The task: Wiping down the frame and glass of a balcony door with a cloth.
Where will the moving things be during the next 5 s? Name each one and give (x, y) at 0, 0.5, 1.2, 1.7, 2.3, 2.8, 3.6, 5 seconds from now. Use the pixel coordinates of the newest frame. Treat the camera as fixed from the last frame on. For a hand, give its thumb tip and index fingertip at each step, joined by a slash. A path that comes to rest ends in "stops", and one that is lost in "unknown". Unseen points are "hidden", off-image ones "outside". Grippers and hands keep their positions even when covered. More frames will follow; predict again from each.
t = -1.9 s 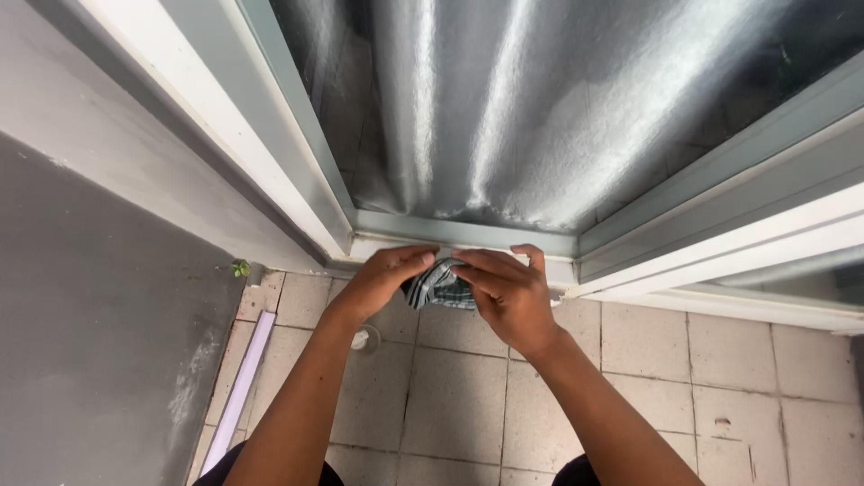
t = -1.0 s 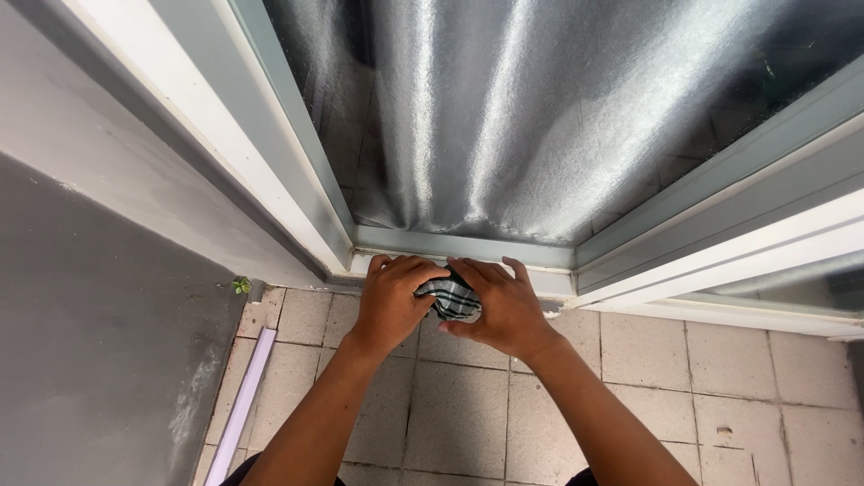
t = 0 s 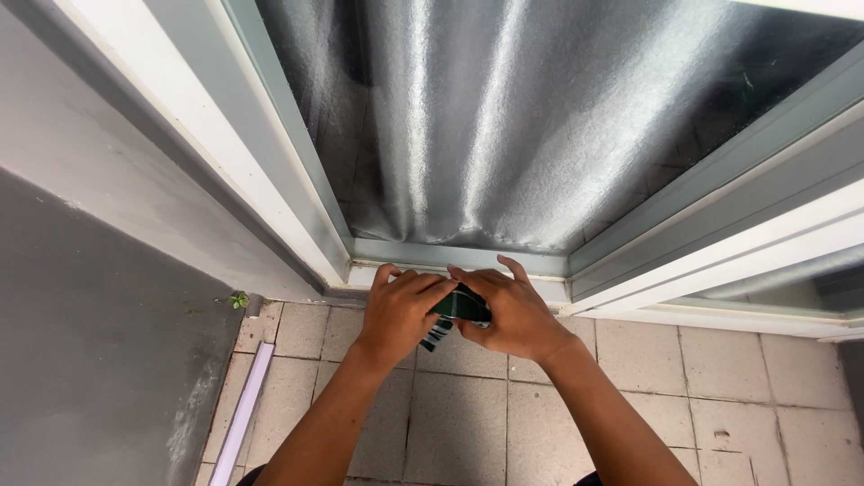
left hand: (440, 307)/(453, 282) (448, 311)/(469, 280) (445, 307)/(449, 286) (461, 325)/(455, 284) (460, 328)/(452, 286) (450, 321)/(450, 292) (454, 331)/(448, 299) (441, 318)/(448, 286)
right hand: (458, 328)/(450, 273) (460, 325)/(461, 294) (461, 324)/(458, 288) (475, 310)/(466, 296) (468, 315)/(461, 301) (452, 333)/(451, 287) (469, 320)/(462, 308) (465, 329)/(456, 286)

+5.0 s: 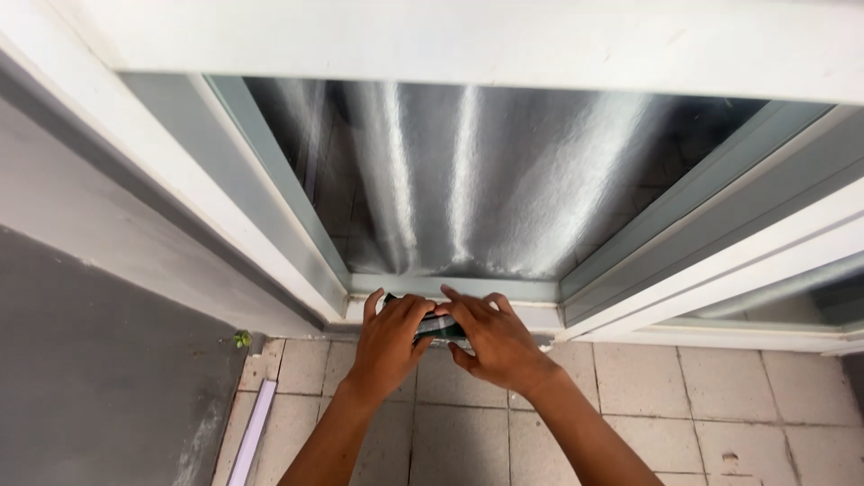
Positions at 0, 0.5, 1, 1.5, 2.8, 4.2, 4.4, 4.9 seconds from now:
green and white plaid cloth: (435, 321) (457, 340) (534, 342) hidden hidden hidden hidden hidden
left hand: (428, 339)/(433, 305) (438, 357)/(446, 326) (498, 352)/(529, 317) unknown
right hand: (452, 349)/(440, 306) (476, 356)/(463, 327) (576, 363)/(559, 331) unknown

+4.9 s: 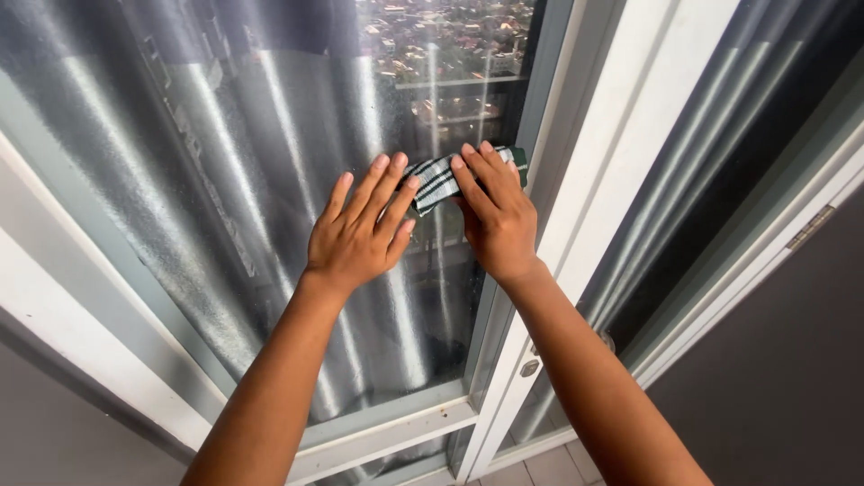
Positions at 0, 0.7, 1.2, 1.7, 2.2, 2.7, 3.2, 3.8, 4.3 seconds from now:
green and white plaid cloth: (463, 175) (464, 233) (488, 164) (471, 229) (485, 155) (464, 248) (482, 206) (453, 264) (467, 267)
right hand: (456, 194)/(453, 160) (467, 249)/(450, 231) (489, 177)/(467, 155) (480, 242)/(461, 222) (499, 176)/(483, 139) (478, 272)/(447, 244) (488, 221)/(466, 196) (471, 290)/(433, 266) (477, 280)/(440, 273)

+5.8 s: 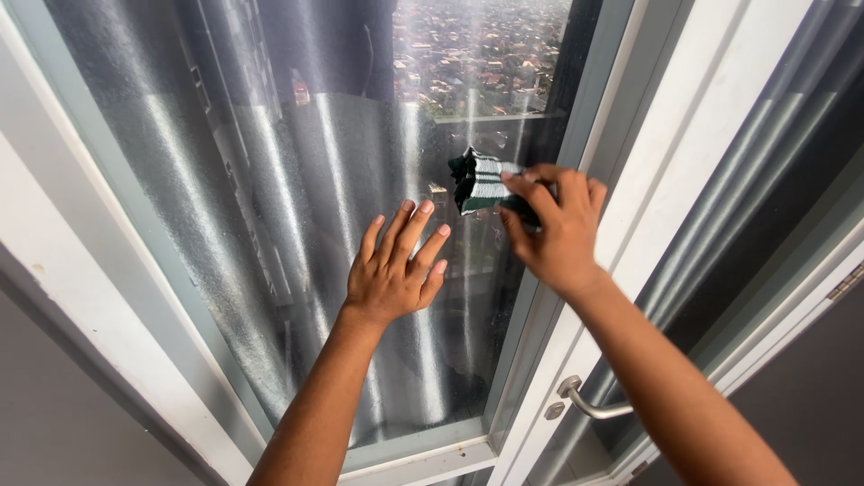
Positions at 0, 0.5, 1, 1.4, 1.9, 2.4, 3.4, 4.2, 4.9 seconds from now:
green and white plaid cloth: (497, 185) (434, 308) (410, 250) (408, 215) (384, 335) (384, 196) (418, 194) (388, 323) (301, 214)
left hand: (443, 259)/(445, 225) (384, 264)/(381, 236) (347, 275)/(345, 243) (338, 274)/(339, 244) (335, 270)/(339, 242) (333, 274)/(331, 242) (334, 272)/(335, 241) (333, 273)/(334, 240) (243, 305)/(231, 266)
right hand: (505, 209)/(508, 178) (457, 317)/(435, 308) (433, 264)/(420, 256) (415, 241)/(419, 209) (408, 335)/(382, 333) (403, 217)/(395, 187) (425, 223)/(425, 193) (411, 326)/(387, 322) (321, 246)/(309, 213)

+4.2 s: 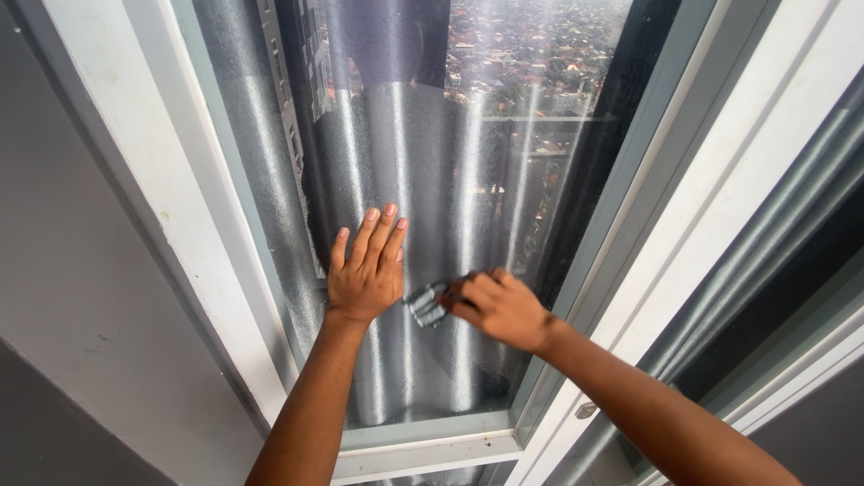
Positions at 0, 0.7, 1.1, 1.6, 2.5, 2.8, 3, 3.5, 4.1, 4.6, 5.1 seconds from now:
green and white plaid cloth: (441, 300) (379, 185) (326, 311) (319, 277) (316, 313) (328, 200) (326, 215) (329, 302) (290, 224) (325, 320) (391, 216)
left hand: (396, 246)/(401, 215) (316, 268)/(310, 230) (278, 291)/(272, 251) (300, 301)/(272, 252) (297, 305)/(271, 255) (297, 300)/(274, 254) (296, 301)/(274, 255) (293, 301)/(273, 255) (304, 308)/(258, 258) (314, 314)/(274, 257) (330, 298)/(292, 246)
right hand: (463, 304)/(441, 298) (393, 217)/(388, 183) (349, 319)/(328, 308) (344, 284)/(322, 273) (338, 312)/(317, 307) (349, 229)/(329, 208) (346, 238)/(330, 213) (357, 306)/(335, 301) (311, 254)/(291, 224) (351, 320)/(327, 312) (408, 234)/(392, 209)

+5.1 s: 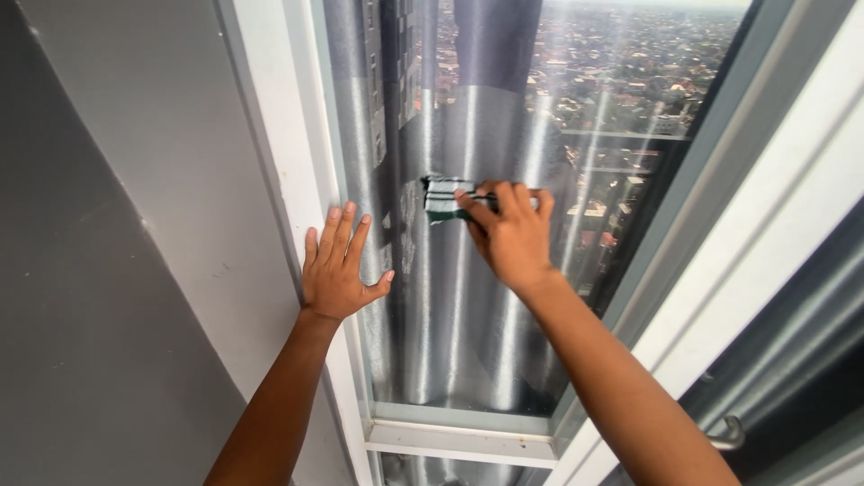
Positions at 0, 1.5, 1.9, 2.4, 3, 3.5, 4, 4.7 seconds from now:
green and white plaid cloth: (459, 200) (626, 209) (636, 222) (586, 312) (638, 236) (631, 238) (590, 321) (649, 216)
left hand: (394, 268)/(369, 217) (580, 248)/(584, 219) (565, 249)/(569, 206) (568, 250)/(577, 210) stops
right hand: (471, 219)/(461, 193) (631, 232)/(618, 214) (651, 238)/(642, 220) (605, 327)/(587, 309) (655, 251)/(638, 236) (652, 259)/(638, 234) (613, 336)/(593, 320) (671, 231)/(649, 213)

